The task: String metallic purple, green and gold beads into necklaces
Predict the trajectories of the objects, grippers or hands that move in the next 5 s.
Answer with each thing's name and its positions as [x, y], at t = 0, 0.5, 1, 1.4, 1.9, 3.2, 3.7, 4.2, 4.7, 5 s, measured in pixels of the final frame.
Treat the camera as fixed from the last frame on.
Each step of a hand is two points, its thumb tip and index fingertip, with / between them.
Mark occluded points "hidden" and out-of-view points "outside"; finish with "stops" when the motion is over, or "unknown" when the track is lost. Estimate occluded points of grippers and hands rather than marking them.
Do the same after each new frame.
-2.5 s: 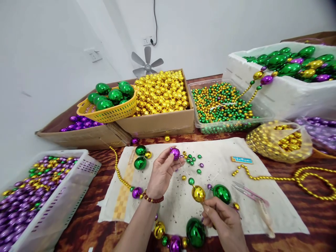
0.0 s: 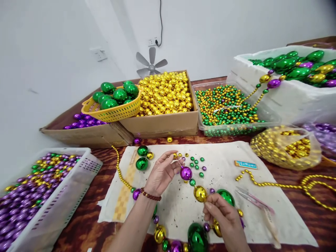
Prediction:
long beading needle: [190, 178] [190, 179] [190, 182] [196, 169] [208, 152] [239, 58] [212, 78] [198, 72] [239, 49] [233, 43]
purple, green and gold bead necklace: [183, 244] [183, 244] [183, 244] [183, 244] [183, 244] [188, 249] [189, 247] [189, 248] [186, 248] outside
medium purple bead: [186, 174] [186, 174] [186, 172] [198, 181] [200, 187] [198, 197] [203, 199] [207, 208] stops
medium gold bead: [200, 193] [200, 193] [194, 192] [196, 200] [196, 196] [219, 196] stops
small green bead: [193, 182] [192, 182] [190, 181] [197, 191] hidden hidden [214, 208] stops
small gold bead: [175, 155] [175, 157] [182, 161] hidden hidden hidden hidden hidden hidden [198, 200]
left hand: [174, 156]/[177, 152] [176, 159]/[176, 150] [181, 161]/[184, 159] [194, 166]/[194, 157] [198, 173]/[201, 171] [196, 188]/[197, 185] [195, 193]/[193, 191] [195, 198]/[195, 200] [201, 196]/[203, 199] [191, 194]/[192, 190]
right hand: [207, 201]/[207, 208] [206, 200]/[206, 207] [198, 200]/[199, 206] [201, 165]/[198, 167] [209, 141]/[207, 144] [232, 103]/[226, 113] [217, 112]/[209, 124] [209, 105]/[200, 116] [242, 84]/[222, 93] [236, 97]/[219, 99]

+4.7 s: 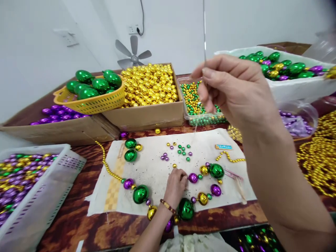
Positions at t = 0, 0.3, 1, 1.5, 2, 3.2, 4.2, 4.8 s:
long beading needle: [205, 39] [200, 34] [186, 93] [174, 127] [170, 165] [168, 168] [188, 144] [189, 153]
large green oval bead: [131, 155] [131, 155] [130, 161] [130, 160] [148, 150] [158, 155] [190, 155] [189, 156]
left hand: [189, 176]/[190, 179] [180, 176]/[181, 173] [125, 168]/[134, 154] [129, 156]/[134, 153] [142, 145]/[150, 142] [151, 152]/[155, 147] [170, 150]/[173, 148] [174, 147]/[177, 146]
right hand: [210, 68]/[196, 75] [206, 78]/[194, 79] [190, 126]/[183, 124] [179, 150]/[173, 149] [178, 175]/[175, 174] [173, 176]/[170, 178] [193, 164]/[193, 166] [193, 165]/[192, 168]

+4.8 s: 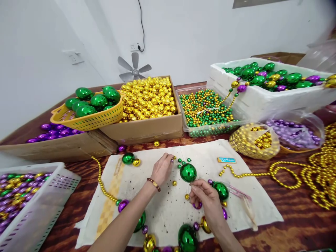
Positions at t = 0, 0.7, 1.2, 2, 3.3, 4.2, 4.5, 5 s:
long beading needle: [188, 170] [172, 180] [174, 178] [173, 176] [164, 184] [166, 186] [167, 161] [191, 151]
large green oval bead: [188, 173] [178, 187] [178, 187] [178, 187] [171, 195] [166, 187] [171, 178] [176, 187]
small purple bead: [172, 160] [156, 161] [170, 174] [172, 173] [162, 182] [159, 174] hidden hidden
medium gold bead: [136, 162] [136, 162] [136, 162] [136, 163] [147, 162] [151, 174] [152, 178] [152, 178]
left hand: [172, 161]/[176, 160] [154, 160]/[159, 157] [163, 167]/[170, 170] [136, 165]/[138, 160] [140, 161]/[146, 156] [155, 173]/[162, 168] [169, 160]/[173, 161] [183, 168]/[187, 173]
right hand: [193, 185]/[192, 188] [186, 198]/[185, 202] [185, 197]/[185, 202] [185, 195]/[184, 203] [180, 202]/[180, 211] [174, 196]/[174, 203] [178, 185]/[177, 187] [194, 145]/[191, 148]

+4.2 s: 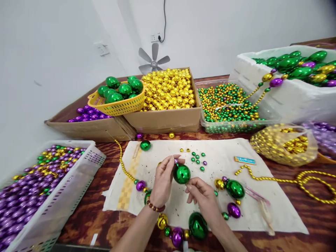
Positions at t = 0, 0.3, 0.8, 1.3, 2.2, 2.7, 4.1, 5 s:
long beading needle: [181, 173] [184, 150] [212, 143] [226, 111] [240, 69] [214, 90] [188, 114] [190, 144]
large green oval bead: [182, 174] [187, 166] [192, 175] [192, 175] [193, 194] [198, 199] stops
small purple bead: [176, 161] hidden hidden hidden hidden hidden [189, 195] [188, 195]
left hand: [173, 159]/[179, 156] [187, 149]/[190, 150] [201, 159]/[204, 164] [201, 161]/[204, 164] [188, 187]/[189, 189] [190, 193]/[192, 195] [185, 191]/[187, 194] [160, 166]/[162, 162]
right hand: [189, 184]/[188, 190] [194, 174]/[193, 176] [216, 137]/[212, 139] [222, 130]/[219, 134] [238, 99]/[226, 108] [216, 127]/[210, 126] [205, 150]/[198, 150] [194, 167]/[190, 167]

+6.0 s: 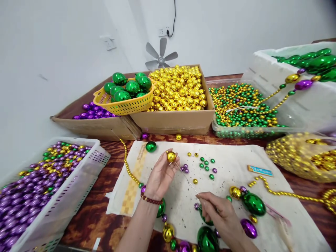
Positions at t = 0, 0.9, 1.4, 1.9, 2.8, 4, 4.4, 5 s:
long beading needle: [188, 182] [186, 180] [207, 166] [209, 158] [183, 172] [185, 171] [183, 175] [180, 178]
medium gold bead: [171, 156] [174, 159] [208, 170] [211, 171] [191, 184] [192, 184] [189, 184] [187, 188]
small green bead: hidden hidden hidden hidden [172, 153] [186, 174] [183, 174] [180, 177]
medium purple bead: [145, 137] [145, 137] [145, 137] [145, 137] [145, 137] hidden [148, 139] [164, 152]
left hand: [168, 155]/[172, 150] [170, 157]/[174, 151] [187, 169]/[190, 166] [203, 165]/[205, 164] [170, 154]/[172, 149] [147, 135]/[146, 133] [148, 136]/[147, 131] [159, 148]/[165, 144]
right hand: [203, 200]/[196, 199] [198, 198]/[192, 198] [211, 182]/[206, 183] [213, 184]/[209, 182] [198, 197]/[193, 195] [198, 192]/[194, 202] [195, 192]/[193, 197] [195, 198]/[191, 203]

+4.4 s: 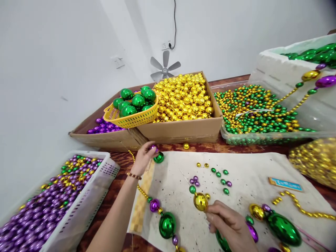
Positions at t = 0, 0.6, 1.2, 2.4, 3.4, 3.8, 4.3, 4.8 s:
medium gold bead: [201, 202] [198, 207] [197, 200] [203, 206] [202, 200] [200, 203] [199, 205] [193, 200]
small green bead: [193, 189] [190, 193] [189, 187] [193, 195] [193, 187] [191, 190] [190, 192] [186, 188]
medium purple bead: [155, 150] [171, 165] [182, 177] [185, 186] [187, 179] [184, 181] [183, 184] [179, 179]
small gold bead: hidden hidden hidden hidden [185, 158] [171, 166] [170, 166] [174, 170]
left hand: [155, 148]/[154, 142] [166, 161]/[172, 156] [178, 174]/[183, 166] [194, 176]/[198, 176] [185, 157]/[187, 155] [169, 165]/[171, 162] [168, 164]/[171, 161] [172, 169]/[175, 166]
right hand: [208, 212]/[206, 218] [208, 220]/[204, 225] [204, 212]/[202, 219] [212, 212]/[212, 220] [211, 207]/[210, 218] [208, 210]/[208, 220] [206, 212]/[207, 223] [198, 206]/[199, 215]

